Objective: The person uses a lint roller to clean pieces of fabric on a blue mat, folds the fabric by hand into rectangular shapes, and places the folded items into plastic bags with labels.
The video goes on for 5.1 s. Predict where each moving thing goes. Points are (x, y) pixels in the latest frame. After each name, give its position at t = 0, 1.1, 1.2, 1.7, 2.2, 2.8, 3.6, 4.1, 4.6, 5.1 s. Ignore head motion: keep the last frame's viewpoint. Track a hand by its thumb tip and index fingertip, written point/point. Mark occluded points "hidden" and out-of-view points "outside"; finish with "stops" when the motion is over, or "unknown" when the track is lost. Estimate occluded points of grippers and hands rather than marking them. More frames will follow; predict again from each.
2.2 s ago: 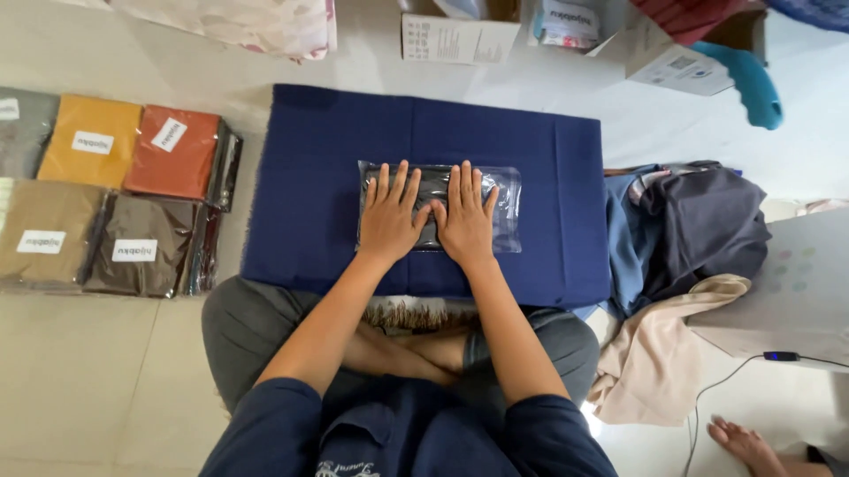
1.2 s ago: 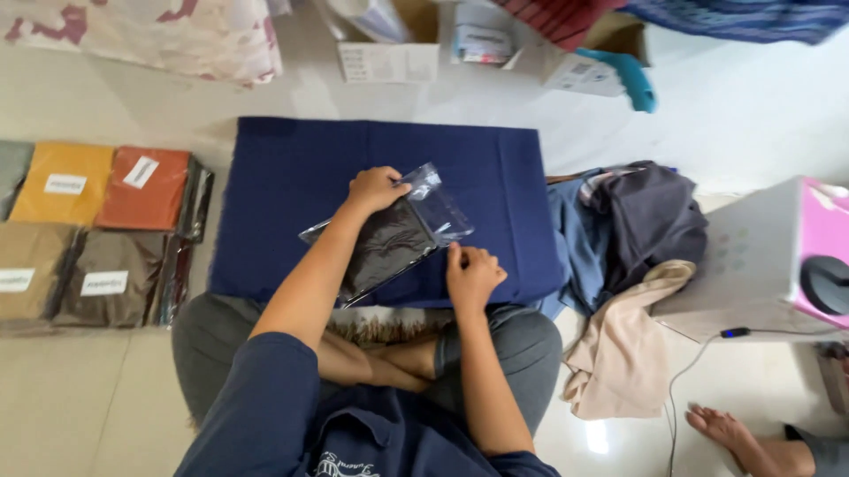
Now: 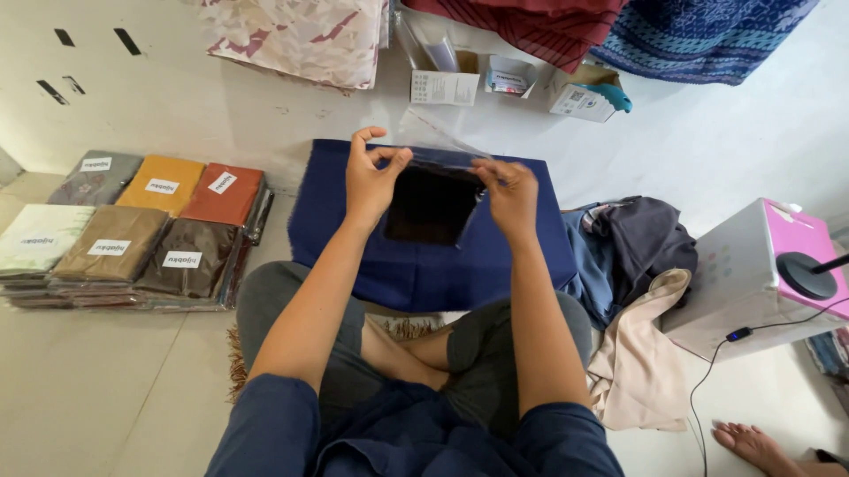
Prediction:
black fabric in clear plastic bag: (432, 201) (411, 197) (411, 197) (411, 197) (411, 197) (411, 197) (411, 197) (411, 197) (420, 196) (417, 202)
white hijabku label: hidden hidden hidden hidden hidden hidden hidden (531, 99) (481, 203) (454, 204)
left hand: (410, 150)/(383, 135) (415, 210)/(397, 188) (414, 202)/(397, 181) (382, 166)/(375, 152) (381, 171)/(377, 158) (380, 171)/(378, 160) (382, 174)/(380, 163) (384, 174)/(384, 163) (419, 216)/(415, 195) (418, 216)/(415, 198)
right hand: (475, 168)/(471, 165) (492, 131)/(488, 124) (496, 94)/(491, 85) (510, 85)/(516, 81) (505, 81)/(508, 80) (498, 83)/(501, 74) (496, 75)/(492, 65) (526, 103)/(528, 100) (484, 209)/(481, 202) (459, 204)/(467, 196)

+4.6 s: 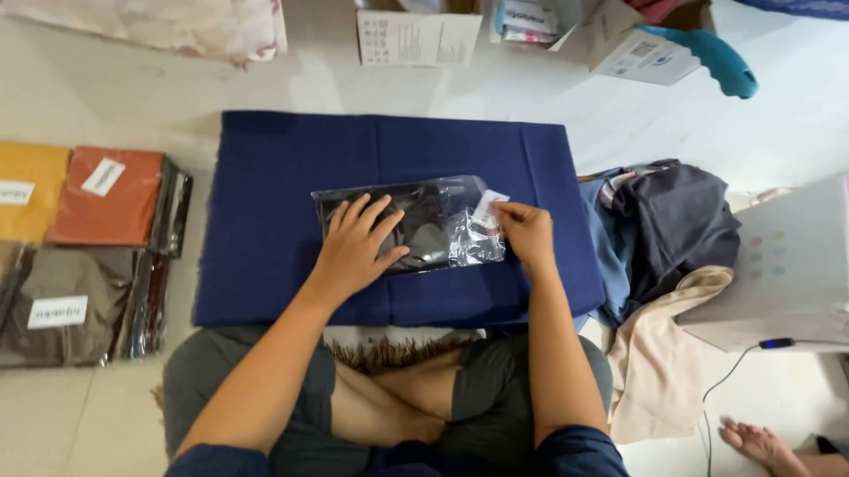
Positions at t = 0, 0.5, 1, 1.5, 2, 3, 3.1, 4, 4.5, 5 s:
black fabric in clear plastic bag: (409, 225) (404, 229) (391, 225) stops
white hijabku label: (490, 207) (455, 215) (456, 206) (433, 227) (419, 237) (410, 242) (409, 242) (391, 231) (390, 231) (385, 235)
left hand: (407, 249)/(401, 214) (406, 251)/(401, 219) (431, 270)/(427, 232) (452, 278)/(449, 237) (409, 259)/(396, 209) stops
right hand: (494, 216)/(490, 205) (462, 219)/(471, 202) (465, 210)/(479, 193) (446, 224)/(446, 209) (433, 238)/(434, 226) (427, 233)/(424, 233) (423, 235)/(422, 237) (398, 232)/(400, 223) (408, 231)/(403, 222) (408, 234)/(397, 228)

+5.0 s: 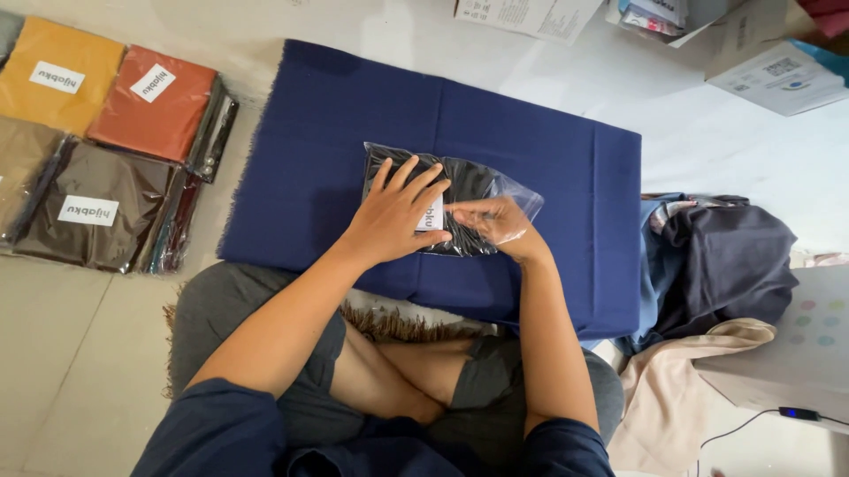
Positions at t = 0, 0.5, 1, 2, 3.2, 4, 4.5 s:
black fabric in clear plastic bag: (438, 200) (453, 203) (452, 201) (493, 198) (491, 187) stops
left hand: (451, 238)/(449, 182) (452, 237)/(457, 183) (505, 172)/(487, 164) (445, 238)/(441, 235) (436, 230)/(436, 219) (526, 202)/(532, 169) (507, 186)/(512, 146)
right hand: (455, 215)/(444, 205) (530, 243)/(545, 207) (525, 241)/(539, 213) (517, 259)/(518, 248) (533, 228)/(526, 238) (538, 216)/(537, 220) (500, 167)/(518, 140)

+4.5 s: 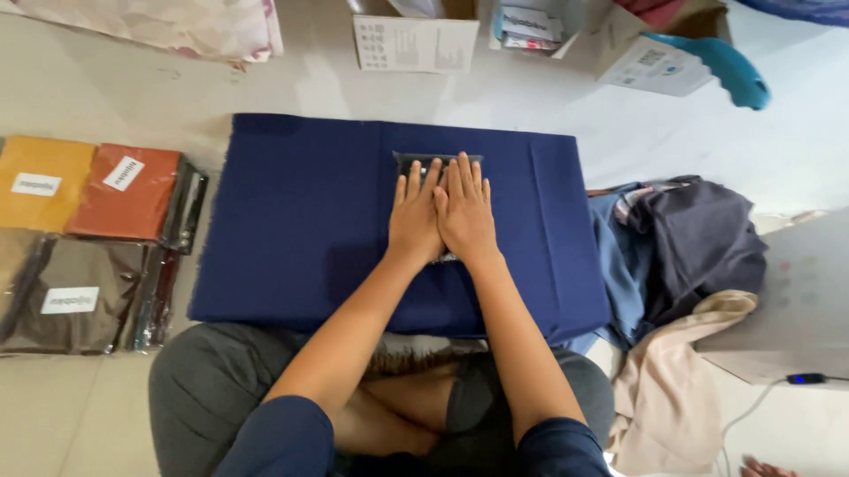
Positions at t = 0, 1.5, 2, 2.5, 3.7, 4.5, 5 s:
black fabric in clear plastic bag: (438, 205) (438, 212) (435, 212) (446, 253) (410, 243) stops
white hijabku label: hidden hidden hidden (451, 280) hidden (416, 234) (423, 232)
left hand: (453, 207)/(451, 170) (448, 212)/(451, 178) (426, 277)/(424, 252) (416, 257)/(402, 215) (421, 237)/(409, 201) (424, 237)/(409, 202) (417, 203)/(404, 179)
right hand: (441, 191)/(456, 164) (442, 195)/(453, 172) (477, 207)/(477, 189) (485, 245)/(491, 234) (409, 232)/(424, 197) (405, 234)/(423, 200) (472, 207)/(465, 182)

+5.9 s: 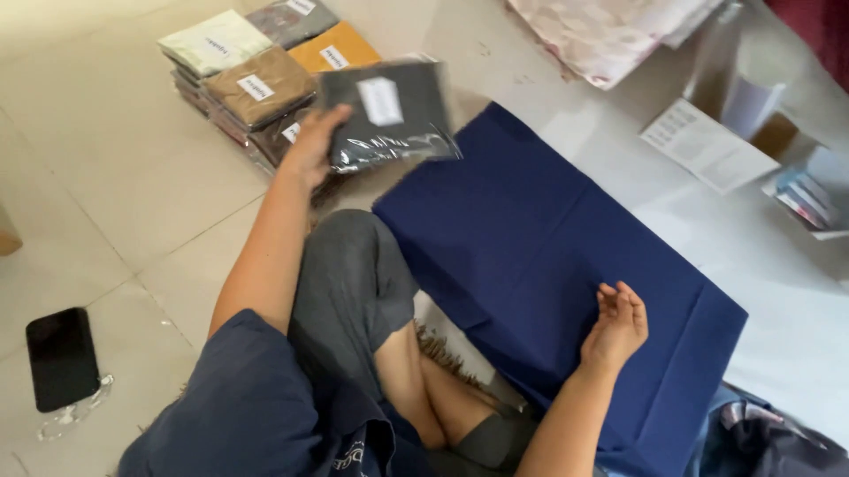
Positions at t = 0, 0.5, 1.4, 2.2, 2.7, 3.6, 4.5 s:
black fabric in clear plastic bag: (387, 114) (312, 141) stops
white hijabku label: (379, 101) (307, 132) hidden hidden hidden hidden (321, 133)
left hand: (359, 103)/(341, 111) (288, 135)/(278, 153) (330, 128)/(330, 104) (328, 150)/(334, 124) (330, 154)/(336, 126) (334, 154)/(336, 128) (532, 204)/(545, 179)
right hand: (622, 295)/(620, 286) (609, 293)/(608, 282) (603, 291)/(599, 284) (592, 293)/(590, 287) (587, 296)/(584, 289) (584, 287)/(585, 277) outside

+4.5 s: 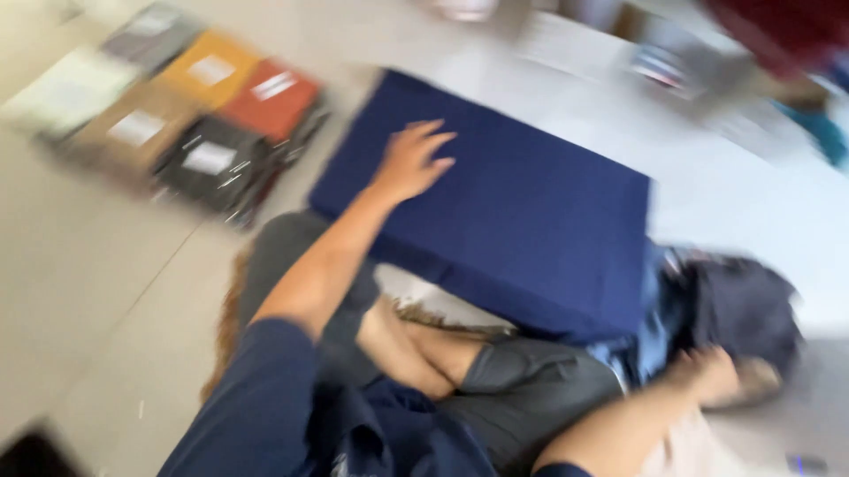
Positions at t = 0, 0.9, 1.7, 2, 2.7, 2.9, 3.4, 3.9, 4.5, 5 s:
beige fabric: (710, 424) (678, 423) (668, 425) (560, 226) (491, 226) (486, 217) (497, 234) (524, 228) (505, 226) (506, 231)
left hand: (445, 158)/(446, 132) (419, 161)/(426, 142) (431, 158)/(435, 140) (450, 185)/(466, 175) (472, 168)/(469, 171) (460, 175)/(451, 155) (406, 156)/(395, 132) (425, 155)/(430, 150) (512, 282)/(504, 245) (531, 269)/(526, 255)
right hand: (693, 400)/(738, 384) (646, 358)/(672, 370) (737, 455)/(736, 451) (543, 297)/(533, 283) (469, 222)/(485, 210) (525, 208)/(525, 206) (630, 237)/(629, 237) (636, 241)/(646, 232) (626, 245)/(630, 231) (605, 259)/(638, 228)

